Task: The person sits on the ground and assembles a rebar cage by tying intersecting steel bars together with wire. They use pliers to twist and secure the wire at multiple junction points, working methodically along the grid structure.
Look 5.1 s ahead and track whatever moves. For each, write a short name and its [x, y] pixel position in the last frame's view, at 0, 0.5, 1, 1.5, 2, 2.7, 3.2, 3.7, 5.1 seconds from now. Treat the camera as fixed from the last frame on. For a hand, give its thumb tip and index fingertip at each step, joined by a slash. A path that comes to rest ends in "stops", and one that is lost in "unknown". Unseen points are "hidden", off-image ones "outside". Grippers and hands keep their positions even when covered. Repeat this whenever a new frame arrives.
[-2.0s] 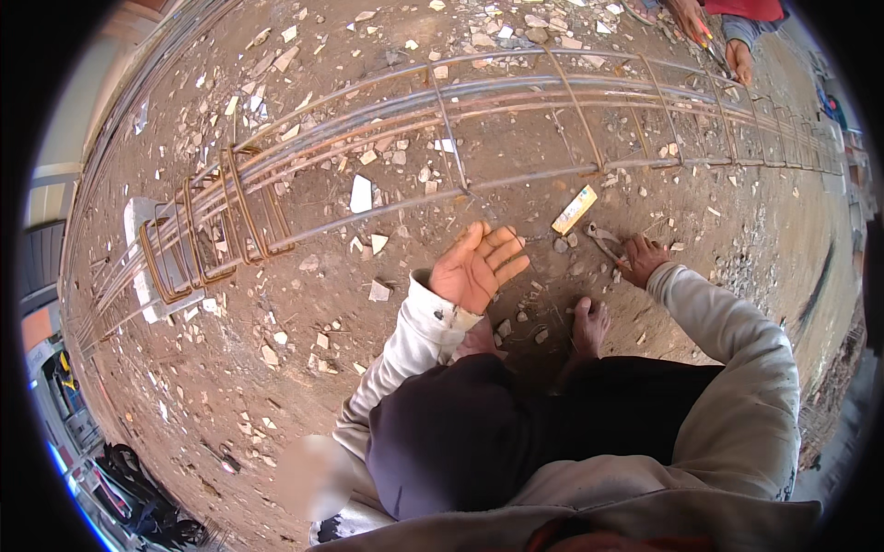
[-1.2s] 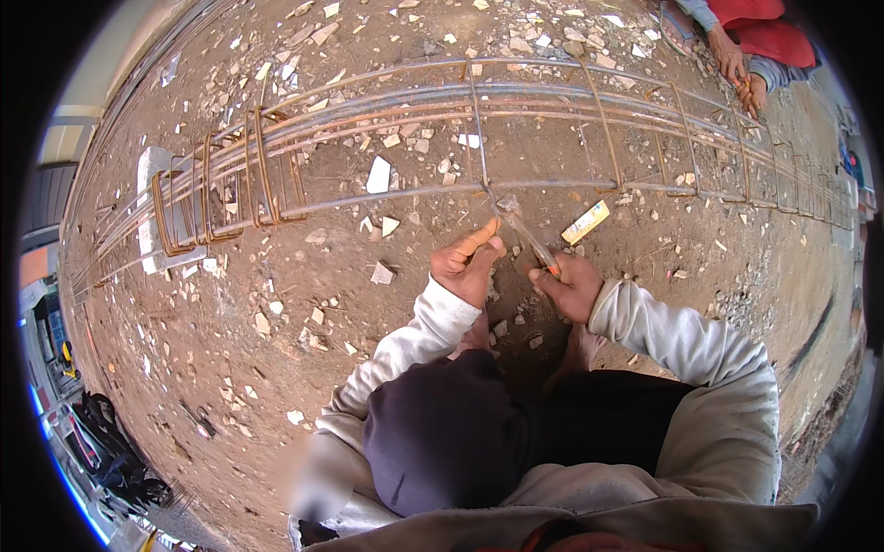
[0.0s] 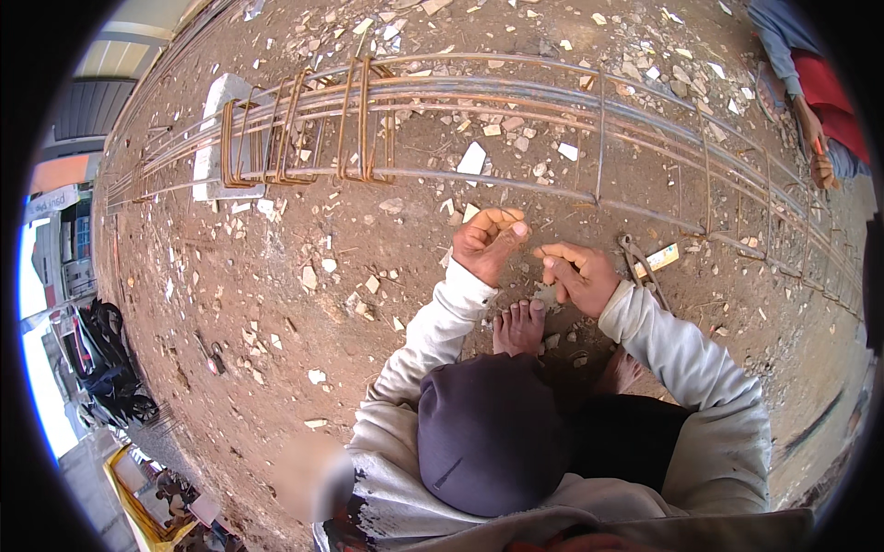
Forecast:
rusty rectangular rebar stirrup: [367, 119] [370, 109] [408, 112] [457, 113] [487, 112] [487, 111] [483, 110] [474, 114] [474, 114]
thin tie wire: [530, 243] [542, 271] [542, 277] [532, 244] [497, 199] [476, 180] [473, 174] [470, 179] [459, 191]
left hand: [516, 224]/[512, 216] [377, 157]/[361, 154] [396, 159]/[389, 163] [464, 194]/[467, 159] [481, 196]/[488, 166] [462, 169]/[469, 176] [471, 167]/[472, 157] [460, 151]/[469, 161] [449, 191]/[448, 191]
right hand: [553, 260]/[545, 250] [550, 274]/[544, 270] [549, 280]/[543, 274] [545, 254]/[533, 245] [508, 201]/[502, 189] [486, 192]/[483, 178] [480, 192]/[477, 178] [473, 194]/[470, 184] [483, 201]/[479, 184]

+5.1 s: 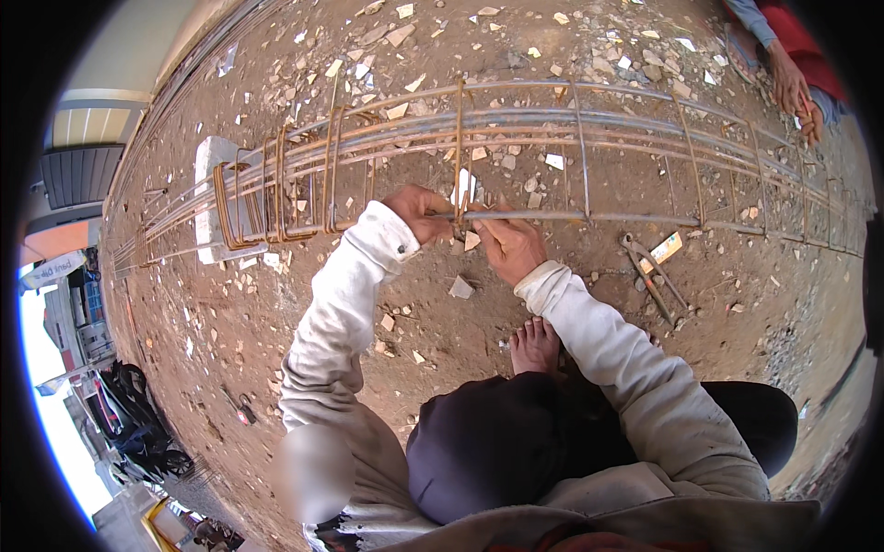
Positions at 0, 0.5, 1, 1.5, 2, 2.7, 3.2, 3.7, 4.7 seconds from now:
steel pincer pliers with orange-marked handle: [649, 275] [649, 275] [649, 275] [649, 275] [649, 275] [649, 275] [649, 266] [672, 277] [691, 301]
thin tie wire: [460, 221] [465, 218] [461, 226] [455, 227] [451, 211] [455, 240] [467, 230] [463, 220] [463, 220]
left hand: [450, 223]/[449, 222] [453, 196]/[457, 198] [457, 210]/[454, 210] [462, 245]/[469, 224] [483, 226]/[459, 214] [468, 226]/[463, 221] [452, 249]/[476, 242] [404, 253]/[401, 228] [438, 117]/[418, 78]
right hand: [485, 228]/[478, 212] [482, 249]/[478, 220] [480, 248]/[479, 229] [474, 251]/[481, 242] [477, 199]/[486, 191] [475, 275]/[485, 263] [660, 304]/[671, 268] [680, 304]/[679, 294] [709, 336]/[708, 319]

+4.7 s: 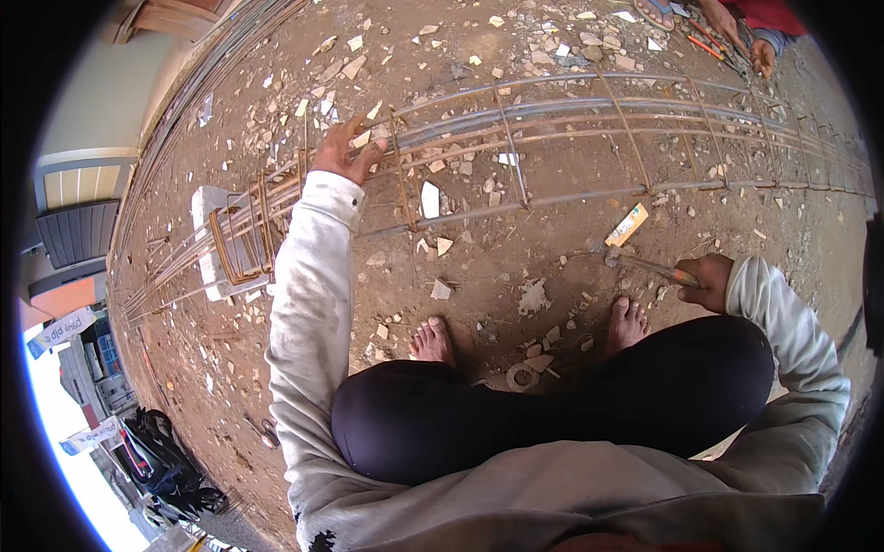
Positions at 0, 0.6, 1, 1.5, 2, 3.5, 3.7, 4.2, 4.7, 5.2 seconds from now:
steel pincer pliers with orange-marked handle: [653, 268] [458, 267] [451, 258] [406, 245] [444, 246] [440, 282] [442, 274] [511, 307] [610, 227] [546, 238]
rusty rectangular rebar stirrup: [401, 171] [422, 172] [413, 173] [399, 168] stops
left hand: [383, 145]/[361, 113] [419, 115]/[417, 104] [389, 148]/[393, 118] [432, 238]/[440, 190] [441, 236]/[441, 195] [419, 243]/[425, 218] [422, 235]/[427, 226] [415, 239]/[407, 234] [430, 226]/[410, 202] [529, 220]/[534, 164]
right hand: [681, 298]/[679, 282] [508, 316]/[517, 326] [548, 315]/[545, 255] [499, 265]/[502, 211] [539, 280]/[546, 249] [513, 333]/[500, 327] [510, 322]/[504, 320] [532, 350]/[509, 344] [642, 274]/[628, 203] [620, 265]/[632, 243]

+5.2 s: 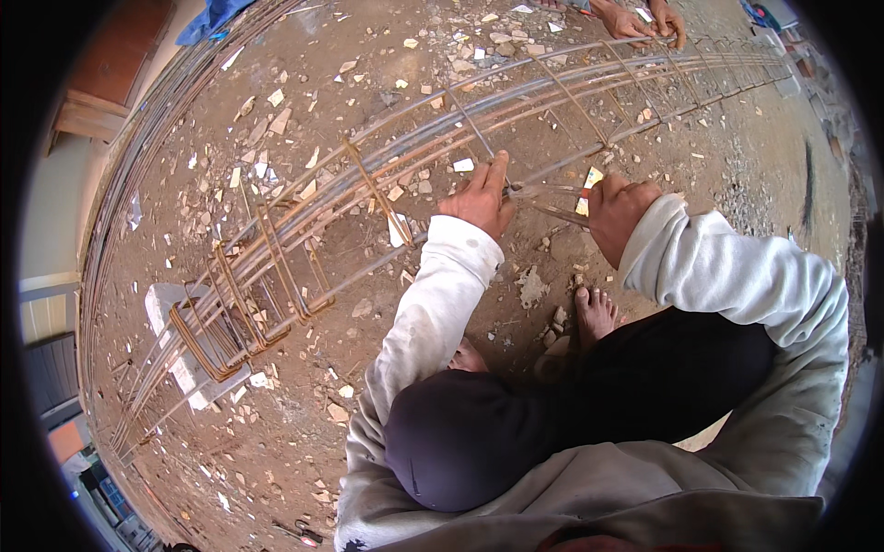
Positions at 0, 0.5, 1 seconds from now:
steel pincer pliers with orange-marked handle: [555, 201] [575, 198] [574, 203]
right hand: [613, 214]/[615, 191] [624, 240]/[620, 201] [621, 241]/[610, 198]

